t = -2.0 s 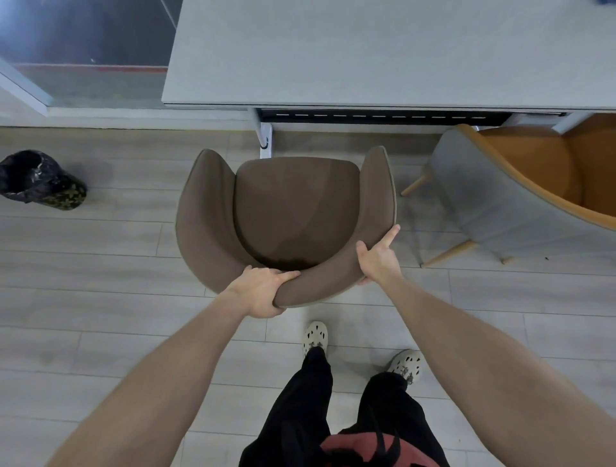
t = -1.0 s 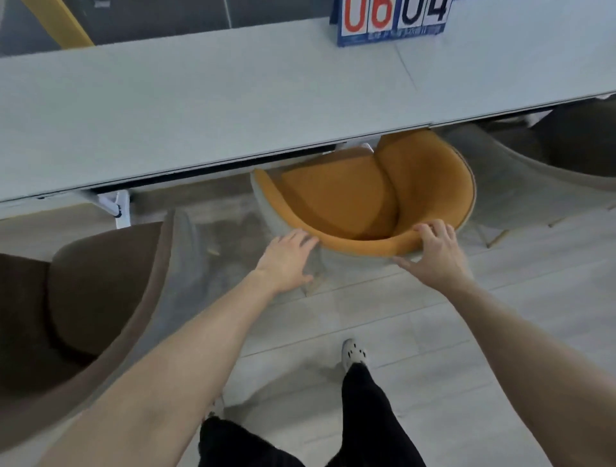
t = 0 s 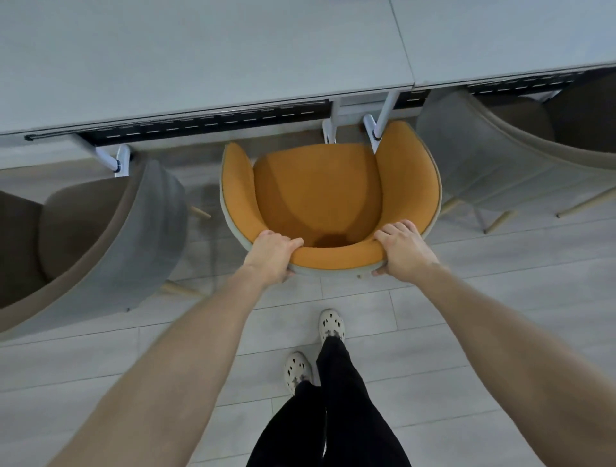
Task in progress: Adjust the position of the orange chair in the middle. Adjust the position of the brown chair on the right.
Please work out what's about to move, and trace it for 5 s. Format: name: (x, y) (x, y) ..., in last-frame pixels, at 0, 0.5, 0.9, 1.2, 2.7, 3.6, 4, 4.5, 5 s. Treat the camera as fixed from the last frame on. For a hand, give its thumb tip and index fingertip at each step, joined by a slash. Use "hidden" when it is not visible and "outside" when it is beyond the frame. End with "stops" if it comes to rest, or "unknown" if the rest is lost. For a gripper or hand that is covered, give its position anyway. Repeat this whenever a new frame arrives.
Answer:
orange armchair: (329, 202) (309, 235) (314, 207) (314, 206) (304, 204) (254, 216) stops
brown armchair: (520, 144) (520, 144) (520, 144) (520, 144) (520, 144) (520, 144) (527, 137) (524, 144) (536, 151)
left hand: (291, 276)/(294, 255) (265, 318)/(275, 291) (273, 283)/(282, 259) (274, 281)/(283, 256) (307, 303)/(304, 257) (520, 196)/(508, 173) (553, 186)/(545, 153) (539, 183)/(539, 167) (545, 199)/(542, 188)
right hand: (369, 281)/(375, 247) (347, 327)/(353, 288) (349, 288)/(355, 251) (350, 284)/(355, 248) (356, 288)/(356, 248) outside outside outside/(607, 168) outside

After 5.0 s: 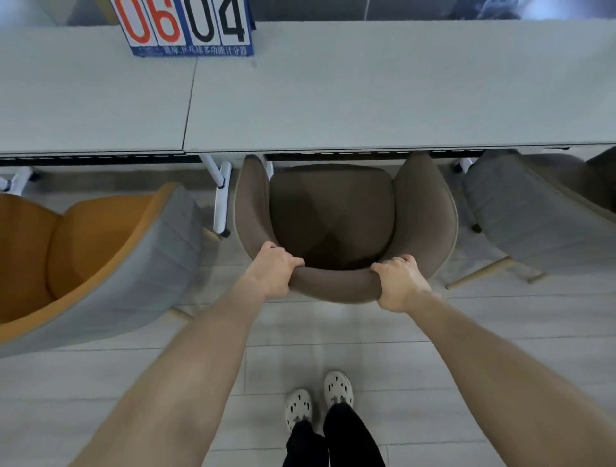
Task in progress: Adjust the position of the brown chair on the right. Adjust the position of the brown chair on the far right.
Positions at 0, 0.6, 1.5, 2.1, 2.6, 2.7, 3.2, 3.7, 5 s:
brown armchair: (341, 226) (327, 255) (329, 243) (327, 249) (325, 246) (323, 245) (315, 241) (290, 244) (290, 244)
brown armchair: (544, 207) (544, 207) (544, 207) (544, 207) (544, 207) (544, 207) (544, 207) (544, 207) outside
left hand: (291, 286)/(298, 272) (271, 333)/(281, 313) (277, 316)/(285, 297) (274, 322)/(286, 300) (276, 326)/(285, 299) (277, 328)/(284, 298) (340, 340)/(326, 303) (511, 309)/(496, 286) outside
right hand: (382, 296)/(375, 281) (364, 351)/(364, 307) (365, 333)/(366, 297) (364, 338)/(362, 300) (365, 336)/(364, 307) (366, 336)/(364, 306) (394, 328)/(388, 293) outside outside

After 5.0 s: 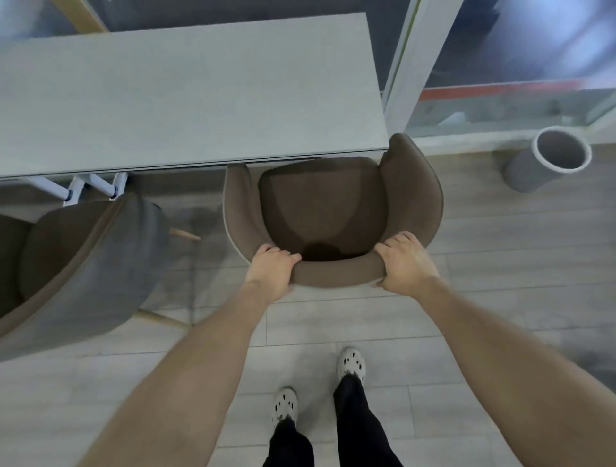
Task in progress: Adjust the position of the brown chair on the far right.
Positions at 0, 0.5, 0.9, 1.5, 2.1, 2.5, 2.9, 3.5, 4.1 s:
brown armchair: (329, 214) (324, 253) (294, 280) (281, 262) (288, 258) (297, 266) (302, 255) (299, 249) (296, 254)
left hand: (288, 285)/(297, 264) (264, 362)/(272, 335) (191, 421)/(213, 393) (178, 375)/(204, 353) (187, 362)/(213, 340) (207, 380)/(224, 355) (218, 358)/(231, 337) (217, 343)/(232, 324) (219, 355)/(234, 333)
right hand: (372, 290)/(382, 262) (354, 376)/(365, 340) (298, 430)/(310, 384) (277, 391)/(290, 354) (285, 381)/(299, 343) (297, 397)/(310, 357) (308, 375)/(318, 336) (308, 361)/(320, 323) (311, 372)/(322, 331)

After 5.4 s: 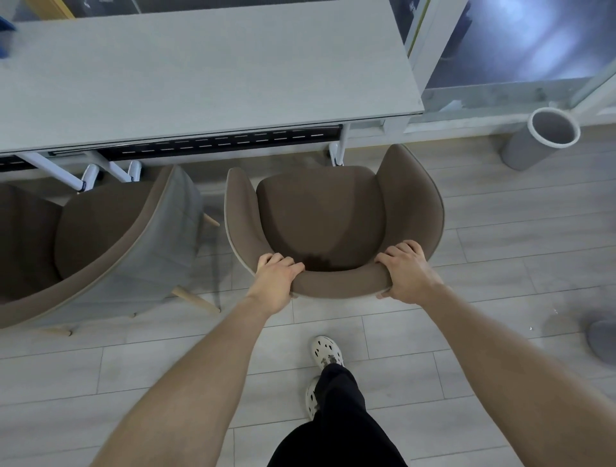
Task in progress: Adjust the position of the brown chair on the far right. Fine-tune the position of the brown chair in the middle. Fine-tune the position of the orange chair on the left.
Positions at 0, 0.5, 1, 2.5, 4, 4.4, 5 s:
brown armchair: (94, 243) (94, 243) (94, 243) (101, 254) (134, 246) stops
brown armchair: (330, 223) (330, 226) (340, 208) stops
left hand: (287, 296)/(300, 276) (279, 293)/(297, 274) (236, 297)/(234, 254) outside/(16, 315) outside outside outside
right hand: (376, 304)/(379, 269) (374, 300)/(377, 268) (253, 300)/(267, 247) (68, 329)/(85, 293) outside outside outside

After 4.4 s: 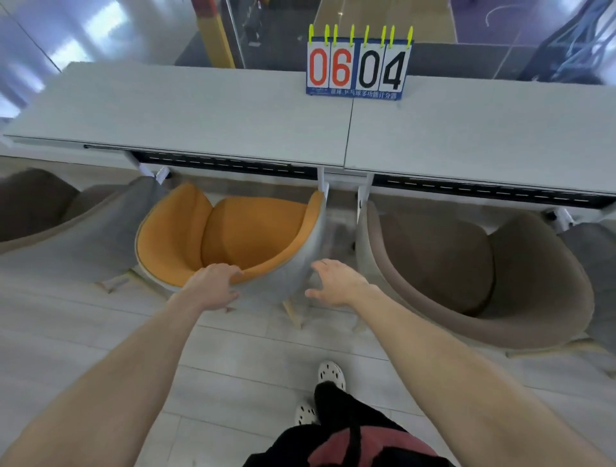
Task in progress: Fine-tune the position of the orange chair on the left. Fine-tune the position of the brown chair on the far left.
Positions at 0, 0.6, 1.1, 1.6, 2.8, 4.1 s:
brown armchair: (67, 226) (67, 226) (67, 226) (67, 226) (53, 221) (70, 229)
orange armchair: (234, 239) (241, 245) (258, 245) (258, 244) (279, 248) (279, 248)
left hand: (240, 292)/(242, 272) (221, 262)/(225, 247) (152, 277)/(173, 264) (171, 292)/(192, 271) outside outside
right hand: (306, 291)/(316, 268) (275, 266)/(290, 248) (195, 293)/(234, 274) (215, 302)/(234, 278) (8, 264)/(46, 237) (22, 275)/(43, 250)

